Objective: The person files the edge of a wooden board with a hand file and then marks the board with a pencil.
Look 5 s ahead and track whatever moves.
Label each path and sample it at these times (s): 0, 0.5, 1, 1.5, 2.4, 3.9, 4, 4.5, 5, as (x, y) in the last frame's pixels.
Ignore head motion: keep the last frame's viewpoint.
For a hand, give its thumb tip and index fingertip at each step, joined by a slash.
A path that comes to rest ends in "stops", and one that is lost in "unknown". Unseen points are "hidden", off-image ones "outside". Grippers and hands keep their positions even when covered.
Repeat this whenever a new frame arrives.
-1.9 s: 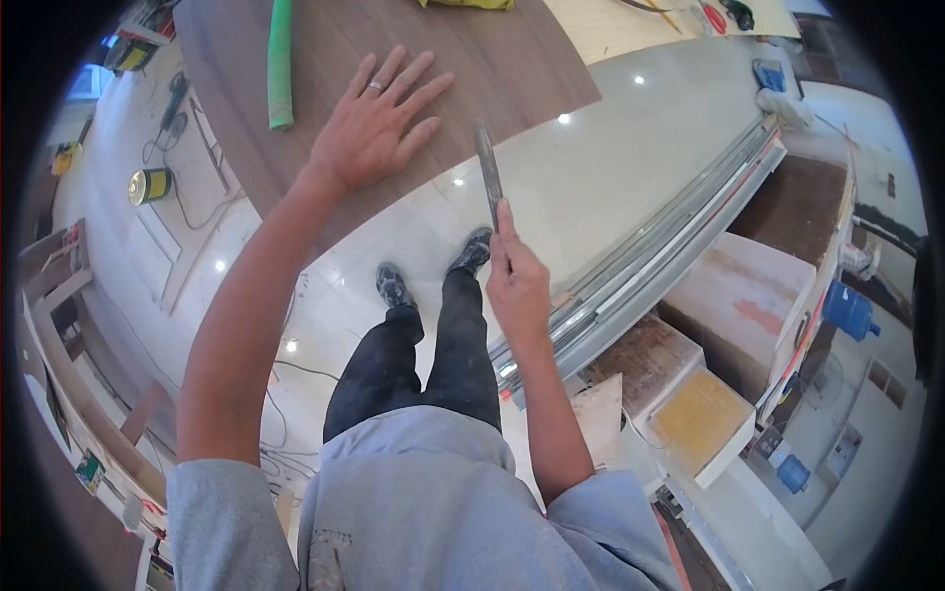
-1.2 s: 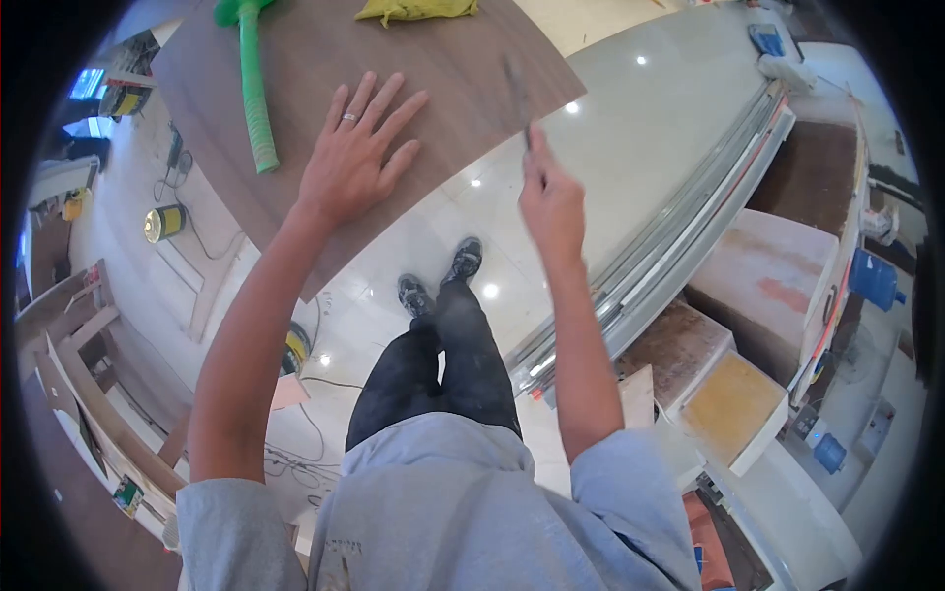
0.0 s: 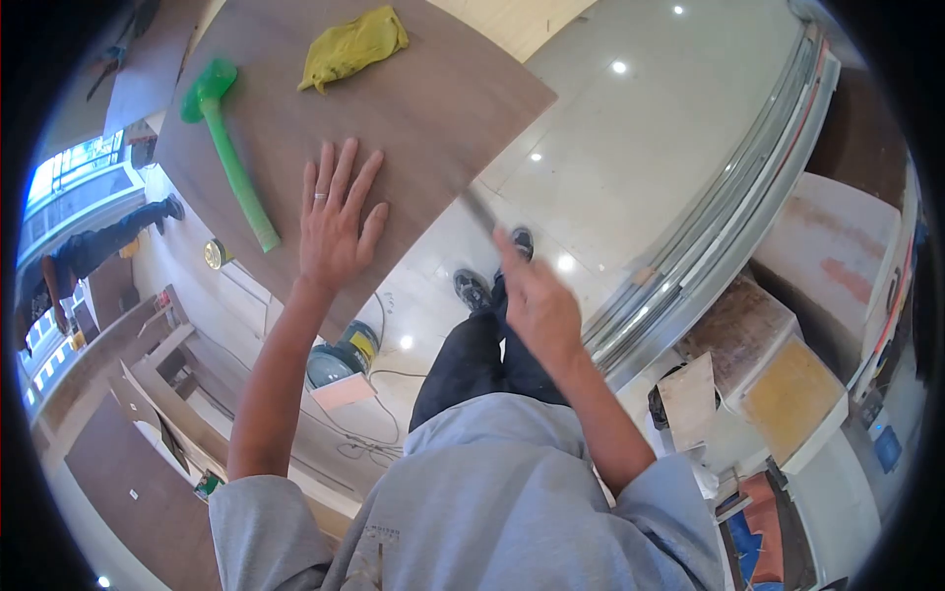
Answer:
metal hand file with black and yellow handle: (490, 226) (500, 230) (488, 229) (649, 171) (575, 218) (528, 109) (527, 121) (497, 122) (440, 210)
left hand: (381, 203)/(375, 152) (381, 204)/(376, 153) (381, 204)/(375, 151) (532, 192)/(521, 120) (471, 201)/(497, 152) (430, 178)/(425, 131) (426, 176)/(417, 132) (423, 176)/(410, 137) (355, 223)/(362, 188)
right hand: (510, 277)/(497, 230) (519, 286)/(508, 234) (511, 273)/(499, 224) (647, 181)/(658, 156) (581, 250)/(589, 209) (539, 159)/(533, 109) (534, 174)/(528, 124) (507, 162)/(502, 116) (453, 240)/(445, 201)

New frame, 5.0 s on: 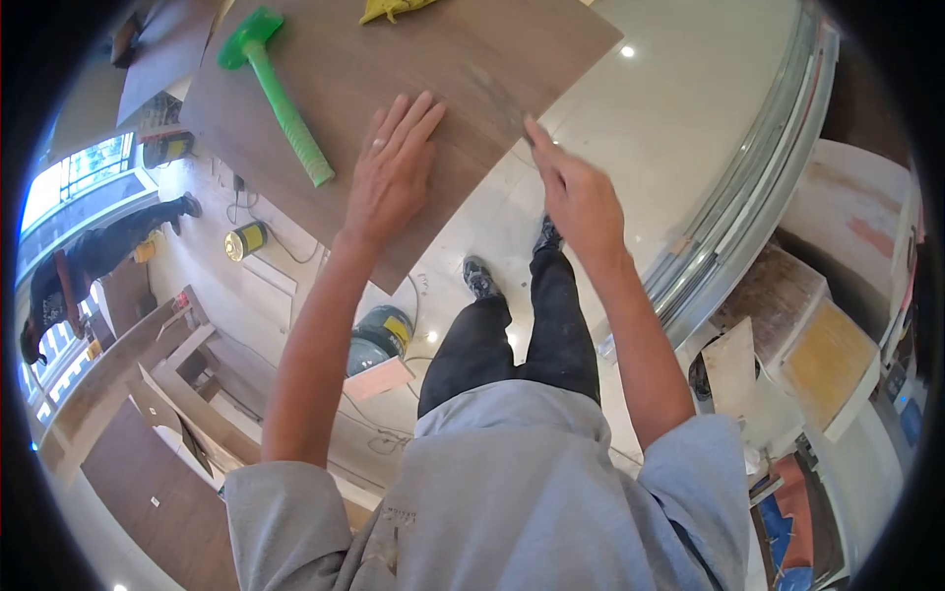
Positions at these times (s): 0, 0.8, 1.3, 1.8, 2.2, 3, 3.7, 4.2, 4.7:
metal hand file with black and yellow handle: (524, 130) (510, 195) (537, 188) (523, 135) (543, 149) (526, 199) (522, 152) (536, 181) (540, 173)
left hand: (429, 144)/(438, 107) (402, 176)/(408, 136) stops
right hand: (538, 161)/(529, 121) (519, 231)/(519, 197) (543, 218)/(546, 181) (533, 167)/(530, 129) (551, 187)/(548, 147) (538, 237)/(531, 197) (533, 193)/(526, 150) (540, 205)/(540, 168) (544, 203)/(544, 163)

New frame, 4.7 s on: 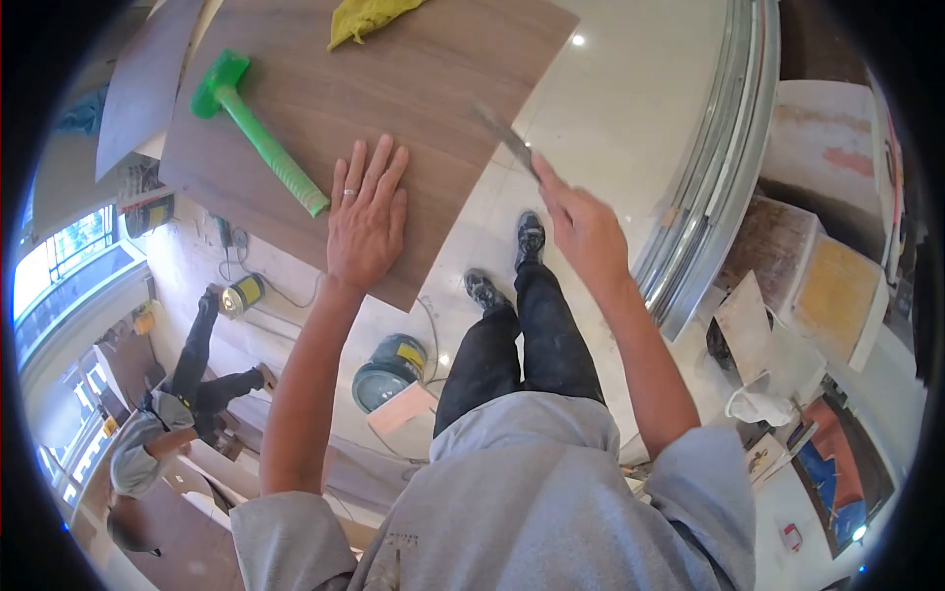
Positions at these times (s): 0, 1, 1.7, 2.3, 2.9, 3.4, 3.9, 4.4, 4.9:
metal hand file with black and yellow handle: (532, 164) (540, 151) (526, 144) (539, 66) (550, 86) (538, 102) (556, 117) (656, 108) (703, 163)
right hand: (541, 192)/(534, 154) (552, 187)/(542, 145) (548, 170)/(534, 134) (553, 116)/(542, 76) (565, 126)/(554, 85) (554, 135)/(543, 94) (579, 143)/(566, 106) (660, 125)/(667, 101) (700, 168)/(703, 149)

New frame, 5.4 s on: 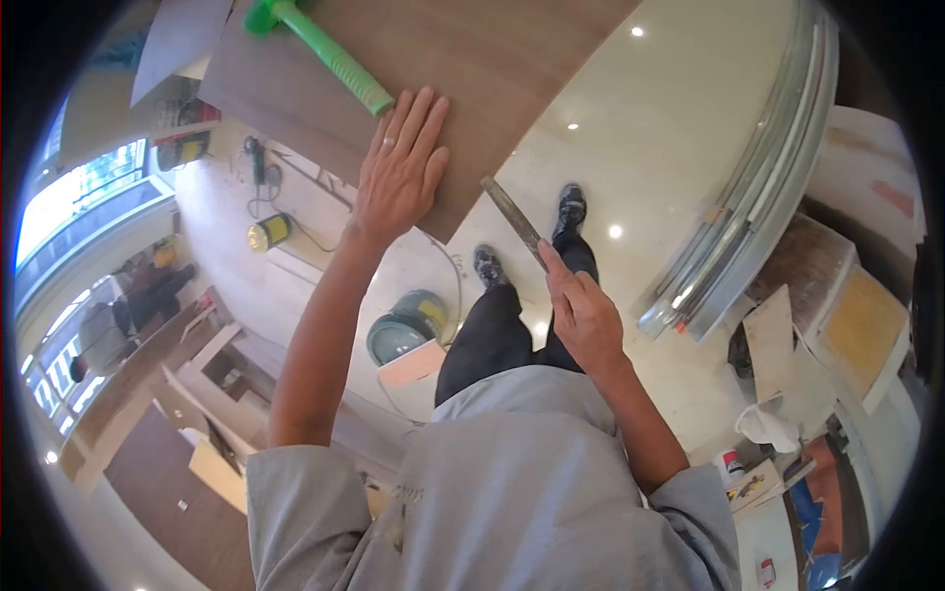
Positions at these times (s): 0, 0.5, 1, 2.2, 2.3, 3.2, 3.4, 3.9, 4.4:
metal hand file with black and yellow handle: (536, 244) (522, 226) (522, 210) (522, 118) (538, 165) (520, 179) (514, 117) (530, 157) (528, 168)
right hand: (554, 277)/(545, 240) (534, 259)/(532, 220) (528, 240)/(527, 200) (533, 163)/(531, 120) (541, 197)/(540, 157) (530, 208)/(526, 167) (523, 163)/(518, 122) (540, 187)/(537, 149) (543, 187)/(537, 148)

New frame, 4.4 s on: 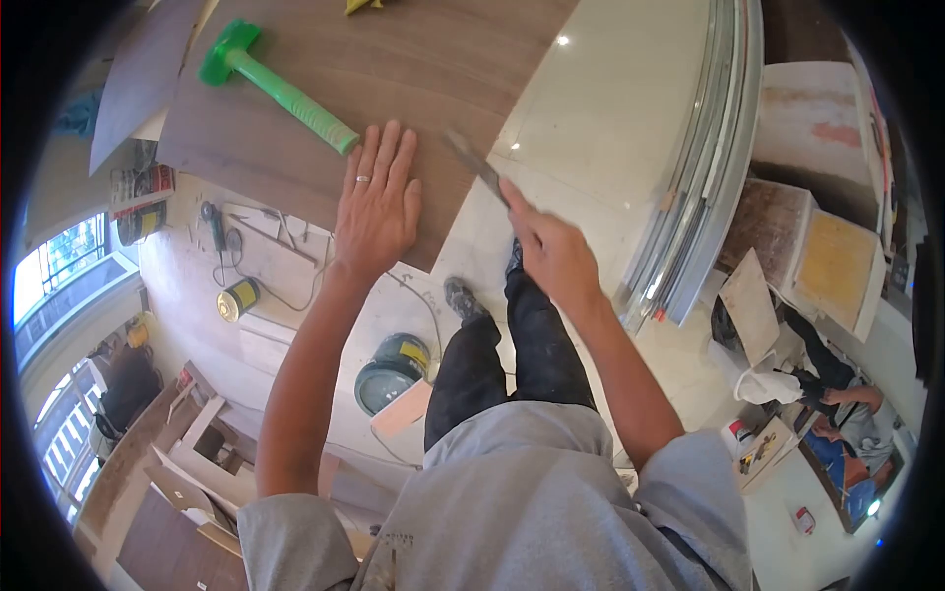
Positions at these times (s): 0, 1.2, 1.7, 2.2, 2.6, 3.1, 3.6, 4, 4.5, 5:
metal hand file with black and yellow handle: (496, 185) (504, 158) (514, 89) (507, 103) (505, 91) (527, 88) (527, 121) (532, 105) (516, 153) (640, 85)
right hand: (514, 200)/(502, 164) (529, 187)/(513, 143) (534, 132)/(521, 90) (536, 152)/(520, 107) (531, 139)/(516, 97) (547, 137)/(533, 95) (547, 156)/(534, 115) (551, 142)/(539, 108) (542, 184)/(524, 146) (638, 95)/(641, 73)

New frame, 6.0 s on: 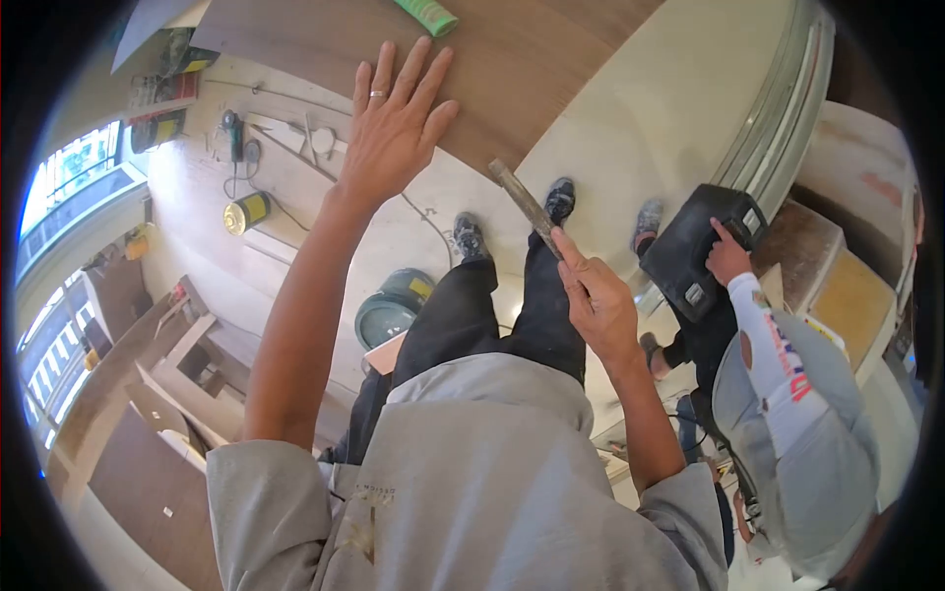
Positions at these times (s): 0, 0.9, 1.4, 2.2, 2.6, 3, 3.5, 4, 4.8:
metal hand file with black and yellow handle: (548, 230) (530, 208) (525, 222) (520, 209) (518, 204) (520, 217) (509, 159) (517, 181) (638, 250)
left hand: (452, 104)/(448, 51) (421, 94)/(413, 42) (421, 92)/(414, 40) (422, 92)/(415, 40) (425, 91)/(417, 39) (423, 92)/(415, 40) (421, 92)/(415, 40) (420, 90)/(413, 39) (546, 297)/(572, 249)
right hand: (561, 265)/(556, 226) (536, 241)/(535, 203) (531, 246)/(529, 210) (529, 235)/(527, 200) (526, 230)/(525, 192) (529, 243)/(527, 205) (524, 204)/(523, 163) (525, 220)/(524, 180) (634, 244)/(623, 252)

